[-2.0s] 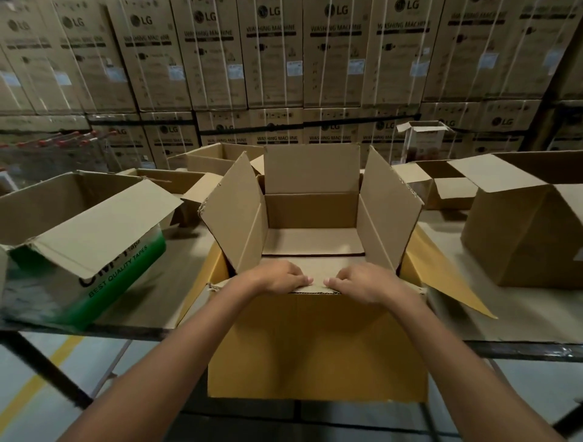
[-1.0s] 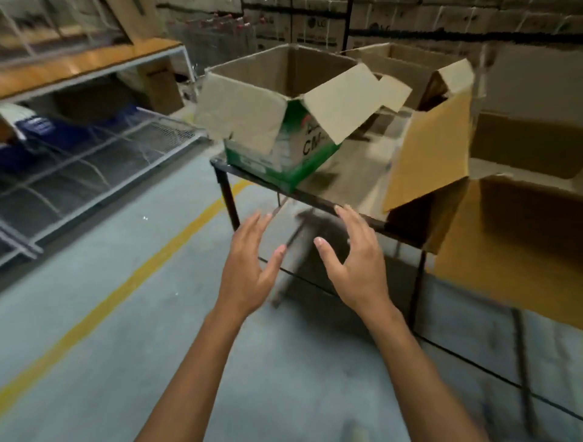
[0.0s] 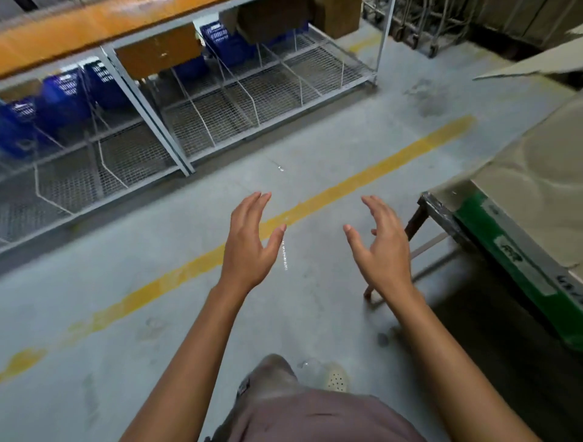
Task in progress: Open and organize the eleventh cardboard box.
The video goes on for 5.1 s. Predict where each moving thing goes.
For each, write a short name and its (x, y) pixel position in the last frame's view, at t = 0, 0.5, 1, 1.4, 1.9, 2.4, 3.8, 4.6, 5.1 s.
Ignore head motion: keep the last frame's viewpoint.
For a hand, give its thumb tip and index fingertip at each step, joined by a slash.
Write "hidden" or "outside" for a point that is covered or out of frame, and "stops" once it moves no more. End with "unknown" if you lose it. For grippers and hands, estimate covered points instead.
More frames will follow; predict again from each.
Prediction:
left hand: (281, 222)/(267, 195) (292, 99)/(288, 84) (365, 26)/(366, 13) outside outside outside outside outside outside
right hand: (349, 225)/(362, 199) (339, 111)/(355, 99) (400, 39)/(418, 37) outside outside outside outside outside outside

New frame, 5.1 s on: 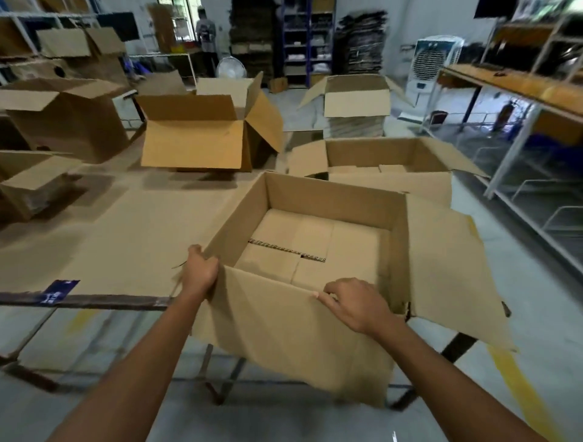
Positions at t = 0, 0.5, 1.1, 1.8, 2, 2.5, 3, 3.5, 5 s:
wide shallow brown cardboard box: (314, 255) (313, 266) (292, 276) (275, 288) (271, 291) (284, 224) (456, 152) outside outside
left hand: (214, 258)/(199, 248) (267, 283)/(225, 273) (264, 322)/(235, 292) (214, 363)/(194, 371) (204, 382)/(208, 365) (177, 319)/(178, 291) (348, 237)/(282, 236) (536, 236)/(515, 217) (568, 180)/(549, 168)
right hand: (315, 290)/(329, 302) (405, 301)/(404, 289) (364, 306)/(362, 293) (374, 294)/(384, 290) (380, 304)/(377, 279) (418, 263)/(419, 228) outside outside outside

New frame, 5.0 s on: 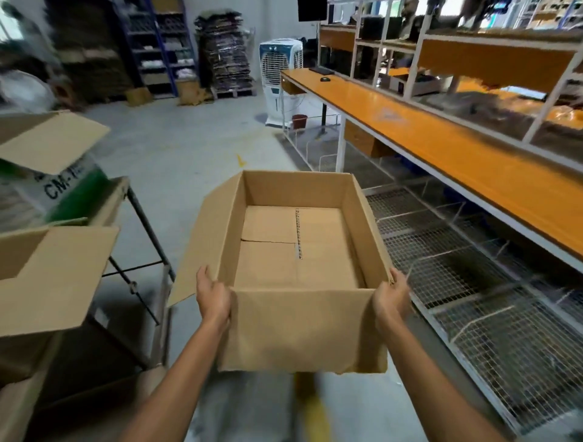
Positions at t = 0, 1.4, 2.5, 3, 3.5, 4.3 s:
wide shallow brown cardboard box: (299, 255) (239, 127) (121, 102) (65, 93) outside outside
left hand: (216, 288)/(204, 266) (213, 145)/(201, 142) (107, 120)/(92, 118) (65, 112)/(49, 109) outside outside
right hand: (386, 284)/(393, 268) (278, 131)/(277, 126) (158, 105)/(153, 101) (100, 96)/(95, 93) (22, 92)/(15, 87) outside

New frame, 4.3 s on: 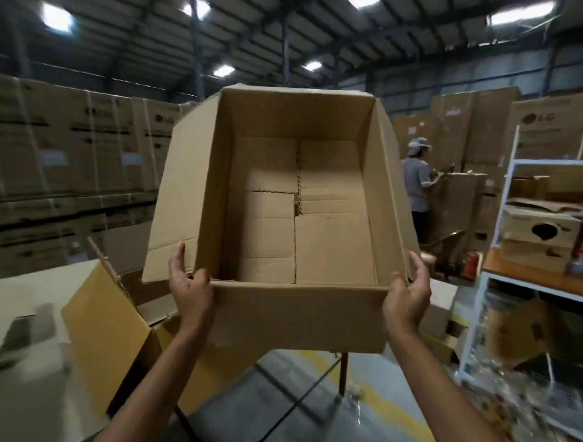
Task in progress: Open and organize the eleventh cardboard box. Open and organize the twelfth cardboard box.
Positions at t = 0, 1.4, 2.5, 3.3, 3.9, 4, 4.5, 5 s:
wide shallow brown cardboard box: (296, 214) (187, 251) (211, 266) (205, 263) (216, 260) (217, 260) outside outside
left hand: (200, 270)/(179, 242) (136, 273)/(136, 268) (220, 290)/(207, 303) (222, 288)/(213, 296) (216, 282)/(206, 294) (215, 281)/(204, 292) (206, 309)/(176, 298) outside
right hand: (399, 275)/(411, 253) (236, 243)/(235, 242) (230, 282)/(229, 288) (251, 254)/(253, 248) (235, 278)/(238, 284) (234, 277)/(239, 284) (218, 303)/(212, 292) outside

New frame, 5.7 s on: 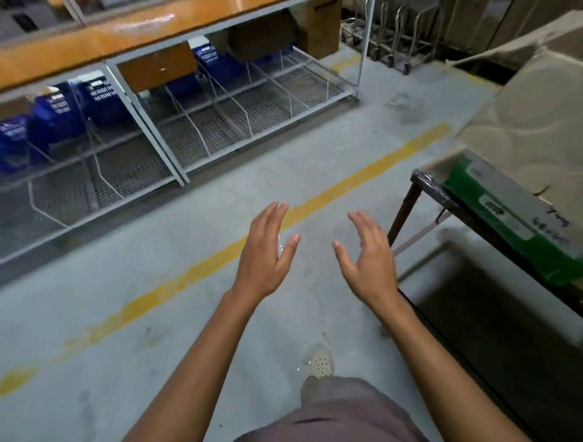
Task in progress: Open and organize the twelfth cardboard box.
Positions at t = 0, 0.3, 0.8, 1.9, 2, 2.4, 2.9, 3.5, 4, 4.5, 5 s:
smaller brown cardboard box: outside outside outside outside outside outside outside (582, 140) (528, 133) (419, 136) (344, 141)
left hand: (296, 233)/(285, 205) (275, 153)/(266, 132) (291, 81)/(292, 73) outside outside outside outside (524, 31)/(534, 30) (482, 34)/(495, 31) (434, 41)/(449, 43) (388, 59)/(401, 66)
right hand: (336, 239)/(349, 215) (320, 167)/(332, 149) (330, 94)/(345, 86) (512, 0)/outside outside outside outside (514, 53)/(514, 67) (460, 53)/(460, 62) (387, 55)/(385, 63) (317, 65)/(308, 75)

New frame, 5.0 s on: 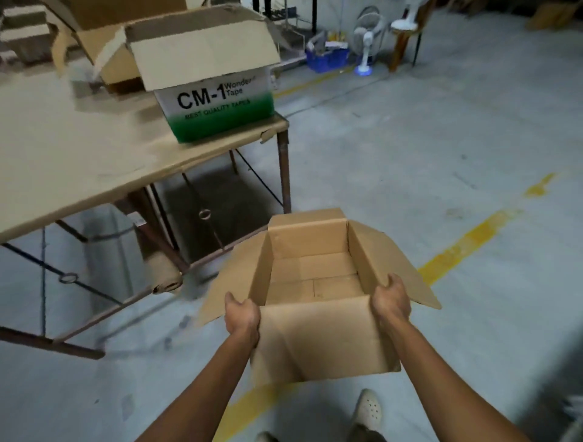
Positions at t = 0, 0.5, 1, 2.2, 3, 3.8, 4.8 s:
smaller brown cardboard box: (314, 287) (414, 219) (429, 134) (379, 25) outside outside outside
left hand: (245, 302)/(227, 293) (352, 218)/(341, 204) (377, 141)/(370, 126) (356, 32)/(345, 23) outside outside outside
right hand: (380, 291)/(390, 275) (496, 237)/(505, 223) (499, 150)/(511, 139) (425, 18)/(429, 10) outside outside outside

